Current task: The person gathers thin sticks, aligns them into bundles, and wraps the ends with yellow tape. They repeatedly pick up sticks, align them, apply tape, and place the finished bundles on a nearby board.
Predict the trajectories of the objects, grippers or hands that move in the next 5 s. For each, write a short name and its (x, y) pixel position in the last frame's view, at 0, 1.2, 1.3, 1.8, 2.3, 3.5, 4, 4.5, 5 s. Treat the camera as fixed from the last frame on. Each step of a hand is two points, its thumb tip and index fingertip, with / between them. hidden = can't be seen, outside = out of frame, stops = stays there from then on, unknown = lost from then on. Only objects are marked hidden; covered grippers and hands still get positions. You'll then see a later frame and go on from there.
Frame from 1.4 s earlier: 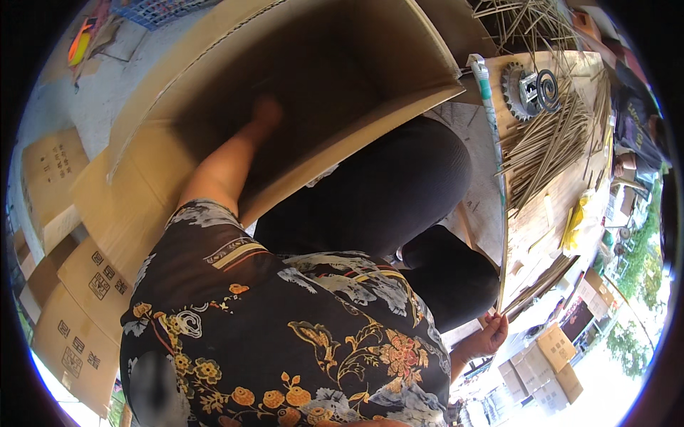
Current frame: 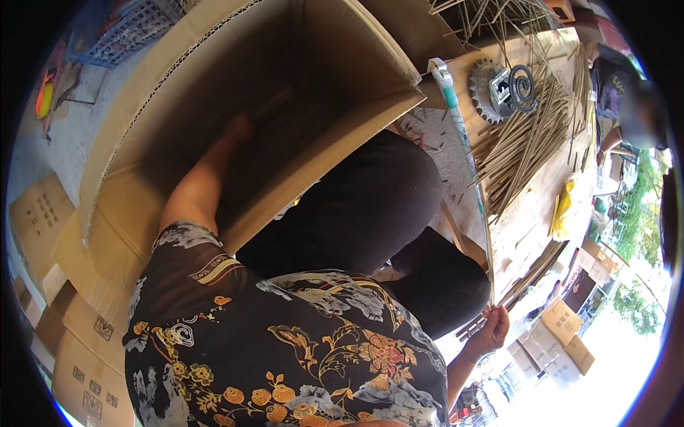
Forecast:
bundle of thin brown sticks: (262, 109) (159, 95) (160, 120) (39, 177) (217, 301) (381, 254) (356, 204) (430, 318) (434, 300)
single thin brown stick: hidden hidden hidden (383, 231) (629, 336) hidden hidden hidden hidden
right hand: (497, 313)/(501, 306) (483, 295)/(497, 284) (462, 297)/(497, 279) (433, 238)/(430, 206) unknown

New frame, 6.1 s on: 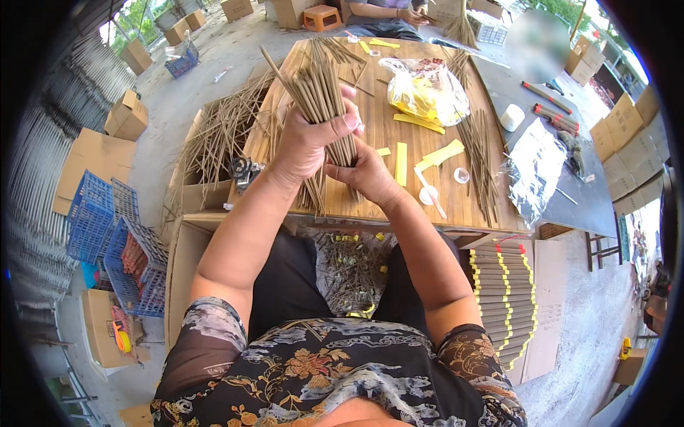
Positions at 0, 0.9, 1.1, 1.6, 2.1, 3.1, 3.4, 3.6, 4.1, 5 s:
bundle of thin brown sticks: (326, 115) (334, 115) (327, 109) (320, 128) (323, 121) (322, 147) (309, 138) (328, 160) (322, 166) (318, 225)
left hand: (355, 117)/(352, 97) (365, 126)/(367, 106) (360, 114)/(339, 84) (347, 113)/(343, 98) (360, 116)/(348, 100) (328, 101)/(320, 90) (316, 97)/(314, 92) (319, 93)/(323, 91) (308, 113)/(312, 106) (275, 168)/(273, 169)
right hand: (326, 170)/(329, 150) (333, 172)/(331, 160) (333, 168)/(335, 159) (329, 189)/(334, 184) (331, 170)/(337, 159) (326, 196)/(333, 192) (323, 202)/(330, 198) (331, 205)/(336, 205) (338, 202)/(345, 218) (332, 270)/(346, 273)

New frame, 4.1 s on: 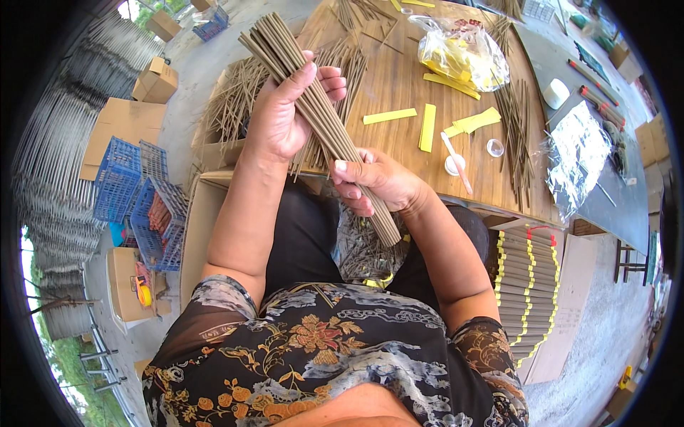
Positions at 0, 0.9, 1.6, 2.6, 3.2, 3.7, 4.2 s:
bundle of thin brown sticks: (323, 123) (319, 188) (325, 187) (341, 165) (347, 155) (353, 149) (355, 147)
left hand: (305, 65)/(314, 58) (271, 125)/(271, 126) (274, 124)/(277, 128) (168, 88)/(168, 89) (279, 77)/(271, 55) (267, 111)/(264, 99) (269, 136)/(275, 133)
right hand: (339, 164)/(349, 182) (332, 238)/(349, 242) (339, 232)/(352, 237) (345, 220)/(355, 219) (344, 215)/(354, 217) (341, 201)/(354, 212) (341, 204)/(352, 207)

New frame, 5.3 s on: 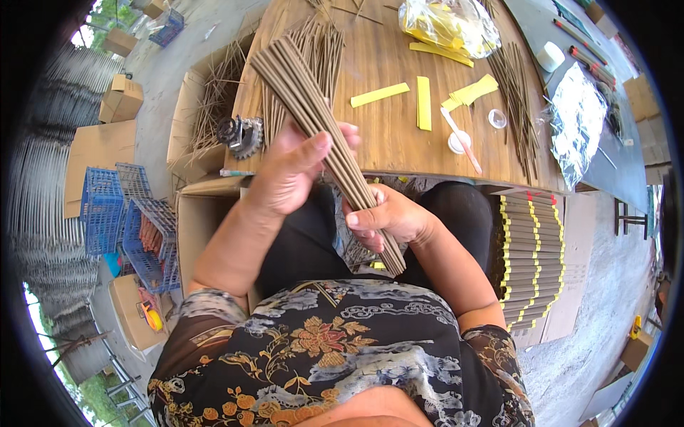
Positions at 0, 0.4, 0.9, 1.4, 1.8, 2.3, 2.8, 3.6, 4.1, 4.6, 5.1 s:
bundle of thin brown sticks: (329, 147) (344, 175) (324, 198) (304, 235) (302, 243) (287, 221) (294, 239) (287, 238) (284, 236) (280, 225) (285, 242)
left hand: (325, 130)/(334, 107) (333, 111)/(333, 115) (311, 131)/(318, 131) (269, 166)/(287, 163) (270, 179)/(280, 180) (253, 162)/(257, 166) (241, 159)/(247, 165) (245, 176)/(254, 177) (241, 169)/(247, 170) (228, 162)/(233, 170) (219, 165)/(227, 167)
right hand: (346, 222)/(358, 222) (355, 234)/(358, 229) (341, 255)/(350, 248) (329, 288)/(341, 281) (324, 297)/(339, 288) (327, 269)/(342, 263) (321, 291)/(336, 285) (322, 288)/(338, 282) (316, 288)/(337, 280) (330, 261)/(344, 261) (323, 291)/(340, 283)

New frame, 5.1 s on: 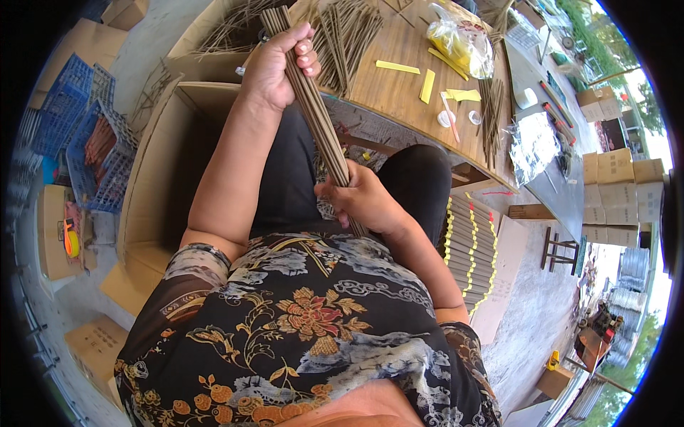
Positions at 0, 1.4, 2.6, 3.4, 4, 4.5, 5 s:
bundle of thin brown sticks: (316, 117) (310, 105) (436, 109) (415, 114) (418, 115) (408, 108) (413, 117)
left hand: (305, 29)/(305, 36) (336, 82)/(330, 93) (465, 125)/(456, 129) (443, 115)/(436, 119) (446, 121)/(439, 123) (438, 114)/(432, 116) (442, 121)/(434, 123)
right hand: (322, 185)/(337, 185) (324, 178)/(338, 177) (244, 255)/(256, 241) (243, 255)/(257, 241) (243, 252)/(255, 238) (239, 252)/(254, 237) (235, 250)/(247, 237)

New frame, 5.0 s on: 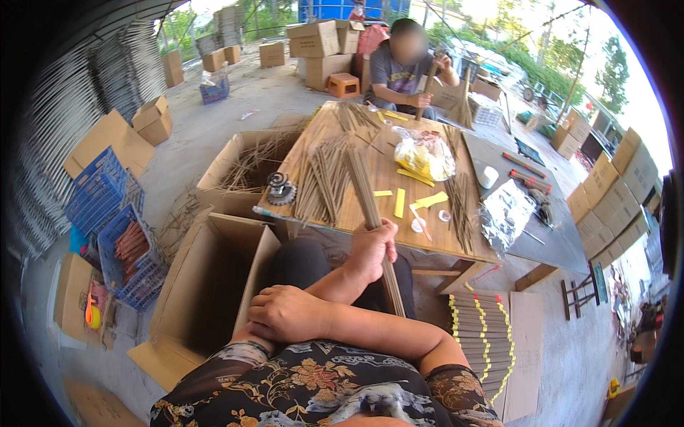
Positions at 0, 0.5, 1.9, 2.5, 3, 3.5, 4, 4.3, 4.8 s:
bundle of thin brown sticks: (374, 228) (365, 235) (319, 253) (311, 258) (321, 250) (317, 255) (313, 256) (320, 255) (321, 254)
left hand: (395, 225)/(391, 228) (383, 222)/(378, 225) (307, 199)/(314, 203) (281, 188)/(285, 193) (320, 217)/(323, 221) (310, 208)/(308, 218) (296, 196)/(297, 203) (316, 214)/(325, 220) (320, 218)/(320, 231)
right hand: (254, 329)/(263, 322) (256, 332)/(264, 324) (331, 291)/(340, 294) (326, 300)/(338, 300) (327, 290)/(337, 285) (323, 294)/(333, 294) (321, 295)/(332, 298) (324, 291)/(333, 296) (322, 289)/(333, 295)

